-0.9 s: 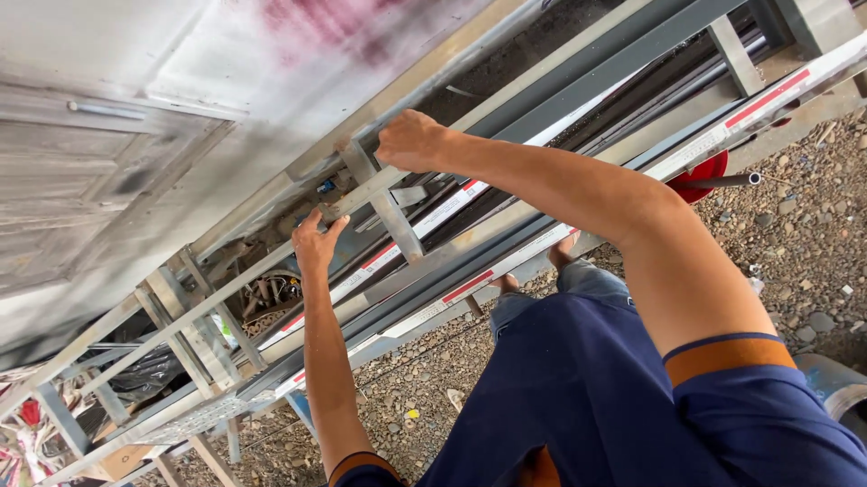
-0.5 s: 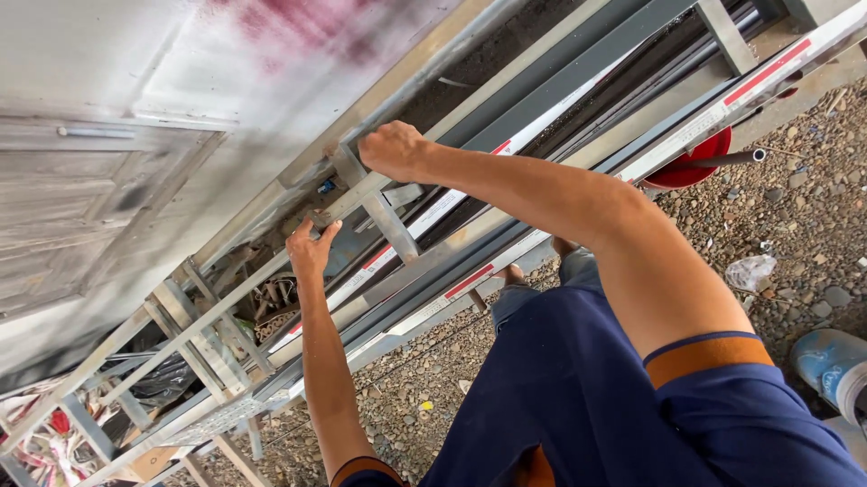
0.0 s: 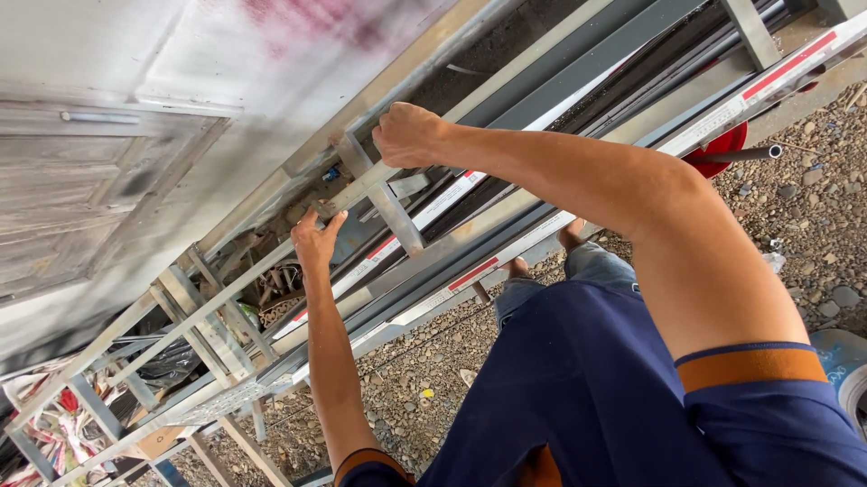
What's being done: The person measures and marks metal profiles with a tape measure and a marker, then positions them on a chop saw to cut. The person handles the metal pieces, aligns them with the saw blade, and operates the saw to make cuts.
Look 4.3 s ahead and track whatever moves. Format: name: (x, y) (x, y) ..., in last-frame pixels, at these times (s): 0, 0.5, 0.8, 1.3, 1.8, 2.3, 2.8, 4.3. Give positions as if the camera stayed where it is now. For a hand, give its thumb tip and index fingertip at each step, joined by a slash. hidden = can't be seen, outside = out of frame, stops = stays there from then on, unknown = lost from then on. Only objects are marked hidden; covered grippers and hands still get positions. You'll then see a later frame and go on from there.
small metal clamp screw: (404, 129) (405, 131) (408, 133) (384, 138) (380, 183) (380, 183) (380, 183) hidden
left hand: (345, 213)/(326, 202) (345, 211)/(327, 201) (342, 209)/(325, 199) (349, 207)/(328, 196) (351, 212)/(327, 191) (351, 213)/(329, 193) (347, 220)/(323, 201) outside
right hand: (405, 138)/(412, 142) (411, 146)/(418, 150) (409, 153)/(413, 154) (397, 150)/(399, 153) (335, 185)/(348, 179) (331, 189)/(354, 178) (343, 228)/(349, 224) outside

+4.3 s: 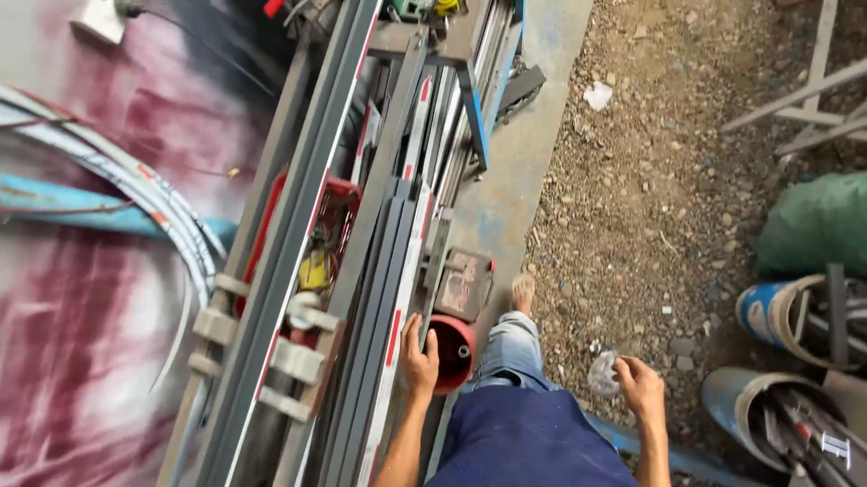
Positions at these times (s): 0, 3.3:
dark grey metal profiles: (291, 216) (354, 38)
left hand: (429, 332)/(421, 317) outside
right hand: (618, 362)/(613, 365) outside

